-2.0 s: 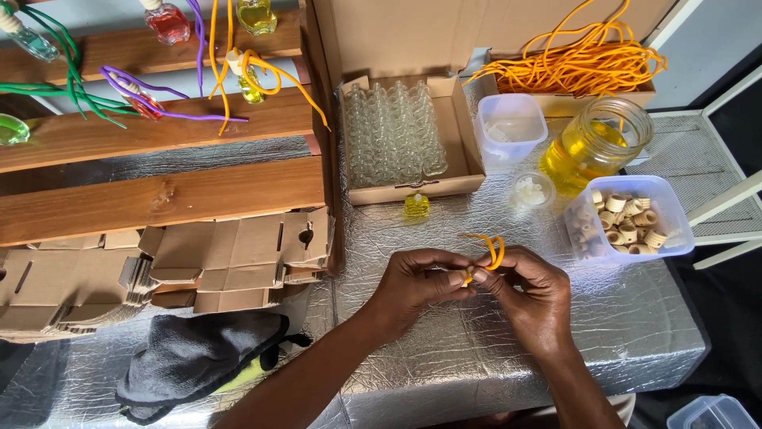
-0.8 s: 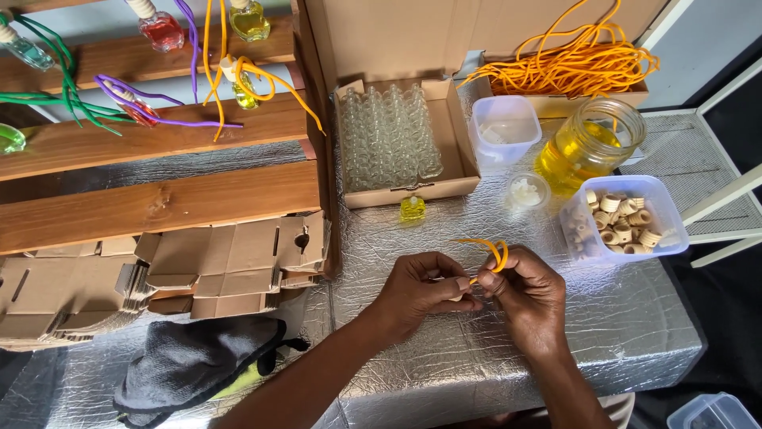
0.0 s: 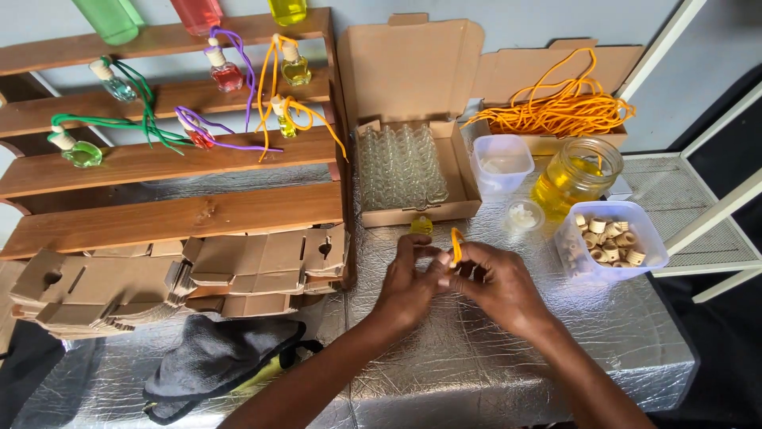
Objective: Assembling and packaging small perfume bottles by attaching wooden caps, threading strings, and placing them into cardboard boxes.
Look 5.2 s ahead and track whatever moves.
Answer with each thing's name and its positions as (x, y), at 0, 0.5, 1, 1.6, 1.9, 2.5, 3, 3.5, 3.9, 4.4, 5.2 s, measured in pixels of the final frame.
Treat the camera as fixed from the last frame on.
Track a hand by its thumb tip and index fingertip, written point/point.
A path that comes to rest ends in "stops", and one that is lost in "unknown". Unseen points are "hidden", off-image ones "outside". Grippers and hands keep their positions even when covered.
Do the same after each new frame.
small glass bottle of yellow perfume: (421, 226) (420, 228) (418, 230) (433, 238) (430, 236) (429, 238) (430, 234) (429, 234) (429, 233) (430, 243) hidden
wooden bottle cap: (451, 269) (451, 228) (451, 232) (449, 217) (438, 221) (437, 226) (442, 223) (444, 224) (440, 222) (433, 230) (435, 237)
orange string: (456, 247) (448, 195) (440, 221) (445, 207) (438, 214) (439, 220) (435, 210) (442, 201) (441, 215) (443, 227) (447, 248)
left hand: (445, 253)/(429, 239) (431, 241)/(413, 221) (430, 234)/(418, 222) (440, 244)/(436, 228) (440, 245)/(437, 226) (439, 245)/(441, 225) (439, 240)/(440, 218) (439, 241)/(437, 220) (438, 241)/(438, 219) (433, 235)/(441, 224) (434, 237)/(442, 235)
right hand: (447, 278)/(448, 263) (457, 235)/(453, 189) (459, 238)/(449, 218) (449, 209)/(449, 207) (441, 216)/(439, 209) (441, 223)/(441, 221) (445, 210)/(447, 219) (453, 214)/(442, 196) (441, 230)/(433, 206) (441, 237)/(431, 225) (440, 241)/(436, 236)

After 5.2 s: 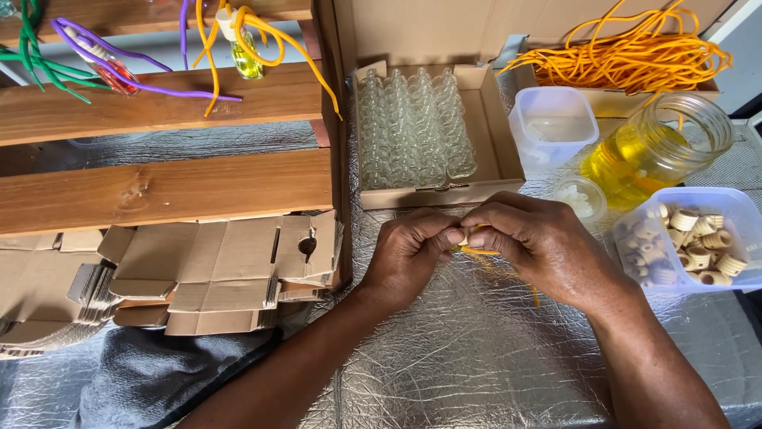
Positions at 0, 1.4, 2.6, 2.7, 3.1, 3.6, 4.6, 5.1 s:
orange string: (481, 253) (503, 278) (479, 277) (481, 277) (480, 286) (486, 267) (499, 272) (486, 229)
left hand: (460, 234)/(471, 230) (469, 253)/(478, 237) (466, 244)/(477, 240) (467, 246)/(475, 245) (464, 247)/(472, 233) (463, 242)/(469, 223) (463, 247)/(471, 230) (461, 245)/(467, 236)
right hand: (471, 242)/(465, 234) (485, 237)/(466, 230) (480, 236)/(469, 225) (482, 235)/(472, 217) (472, 235)/(499, 241) (473, 242)/(467, 219) (472, 236)/(476, 232) (482, 239)/(470, 227)

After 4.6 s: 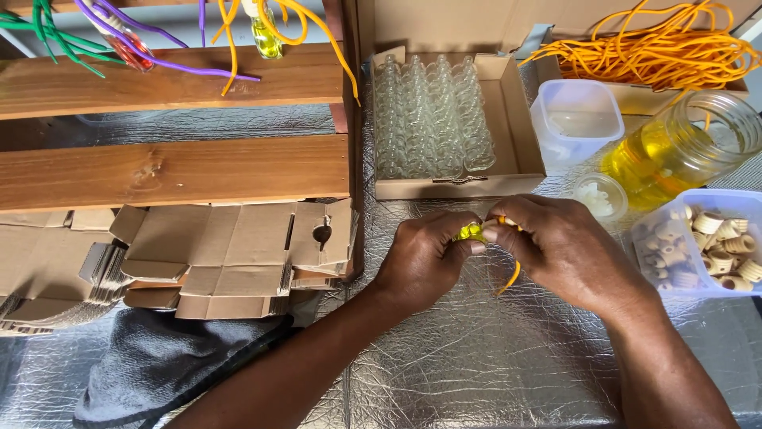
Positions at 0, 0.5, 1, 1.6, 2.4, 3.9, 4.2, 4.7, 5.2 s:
small glass bottle of yellow perfume: (469, 232) (467, 230) (466, 224) (466, 236) (447, 214) (458, 228) (472, 238) (453, 255) (460, 245)
wooden bottle cap: (489, 226) (486, 226) (488, 219) (477, 214) (465, 208) (481, 219) (483, 220) (485, 223) (487, 225)
orange string: (514, 268) (503, 223) (507, 223) (501, 212) (492, 197) (495, 215) (485, 233) (509, 225) (505, 218)
left hand: (478, 241)/(487, 224) (475, 239)/(483, 230) (476, 233)/(477, 216) (485, 247)/(488, 225) (464, 224)/(464, 209) (474, 236)/(473, 210) (493, 243)/(502, 224) (490, 240)/(502, 229) (499, 235)/(498, 214)
right hand: (488, 230)/(492, 226) (499, 234)/(487, 221) (485, 226)/(488, 215) (472, 215)/(500, 241) (530, 186)/(523, 200) (513, 201)/(488, 193) (500, 220)/(480, 211) (531, 202)/(520, 185) (523, 197)/(507, 184)

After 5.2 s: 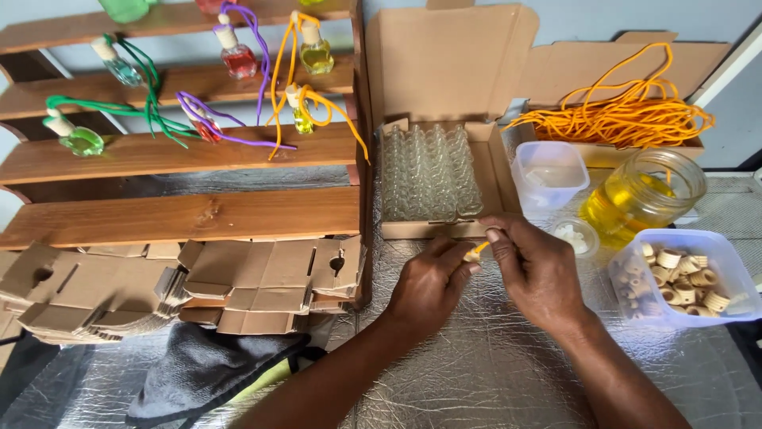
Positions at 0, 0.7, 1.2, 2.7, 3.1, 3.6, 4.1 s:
small glass bottle of yellow perfume: (448, 269) (451, 251) (452, 261) (445, 259) stops
wooden bottle cap: (472, 255) (463, 251) (456, 248) (450, 245) stops
orange string: (481, 247) (476, 232) (471, 240) (486, 244) stops
small foldable cardboard box: (272, 273) (272, 273) (265, 268) (250, 269) (246, 268) (241, 276) (267, 331)
left hand: (480, 263)/(480, 246) (457, 280)/(456, 260) (336, 299)/(336, 258) (304, 300)/(304, 302) (292, 288)/(294, 298) (301, 305)/(282, 289) (315, 413)/(321, 377)
right hand: (493, 230)/(481, 220) (483, 237)/(477, 222) (494, 251)/(484, 235) (329, 292)/(326, 296) (320, 287)/(317, 289) (293, 283)/(307, 289) (378, 398)/(364, 286)

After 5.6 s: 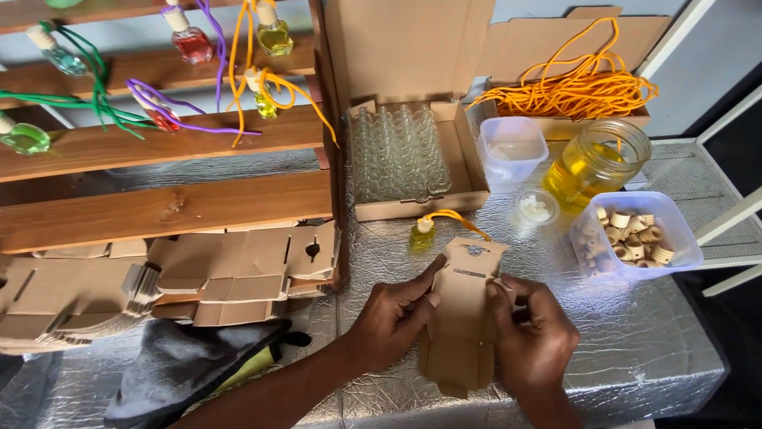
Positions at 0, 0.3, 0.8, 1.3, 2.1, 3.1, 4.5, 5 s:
small foldable cardboard box: (462, 316) (455, 310) (455, 317) (453, 319) (447, 337) (443, 338) (448, 339) (450, 342)
left hand: (436, 299)/(445, 257) (440, 306)/(439, 254) (438, 305)/(445, 269) (439, 310)/(448, 278) (439, 308)/(447, 269) (439, 307)/(446, 267) stops
right hand: (496, 292)/(502, 282) (488, 298)/(509, 266) (496, 294)/(492, 289) (493, 298)/(522, 249) (489, 302)/(477, 285) (488, 300)/(472, 279) (476, 296)/(475, 282) (473, 297)/(492, 246)

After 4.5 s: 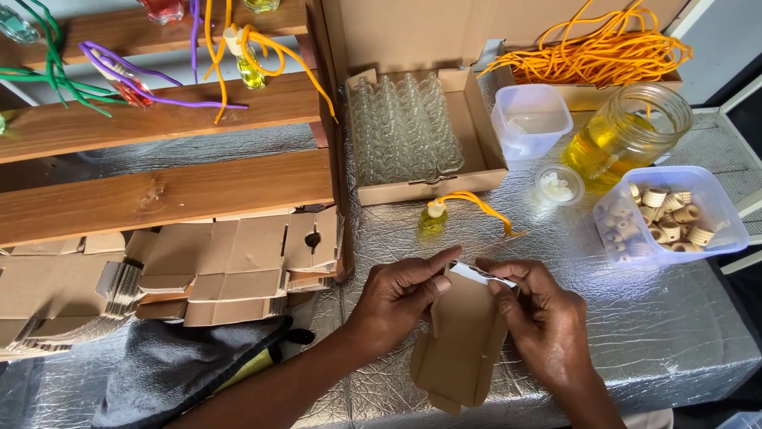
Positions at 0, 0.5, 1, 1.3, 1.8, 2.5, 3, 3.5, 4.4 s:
small foldable cardboard box: (463, 334) (467, 338) (465, 337) (474, 347) (471, 343) (472, 347) (466, 333) (464, 330) (474, 301)
left hand: (448, 285)/(459, 252) (454, 294)/(457, 250) (450, 285)/(456, 266) (440, 294)/(453, 285) (431, 288)/(440, 287) (433, 288)/(446, 288) (429, 282)/(434, 286) (430, 285)/(437, 274) (422, 269)/(426, 249)
right hand: (493, 286)/(492, 270) (492, 288)/(513, 230) (479, 303)/(489, 249) (481, 295)/(474, 262) (505, 308)/(488, 268) (479, 333)/(482, 273) (452, 355)/(477, 269) (455, 333)/(472, 272) (451, 217)/(443, 205)

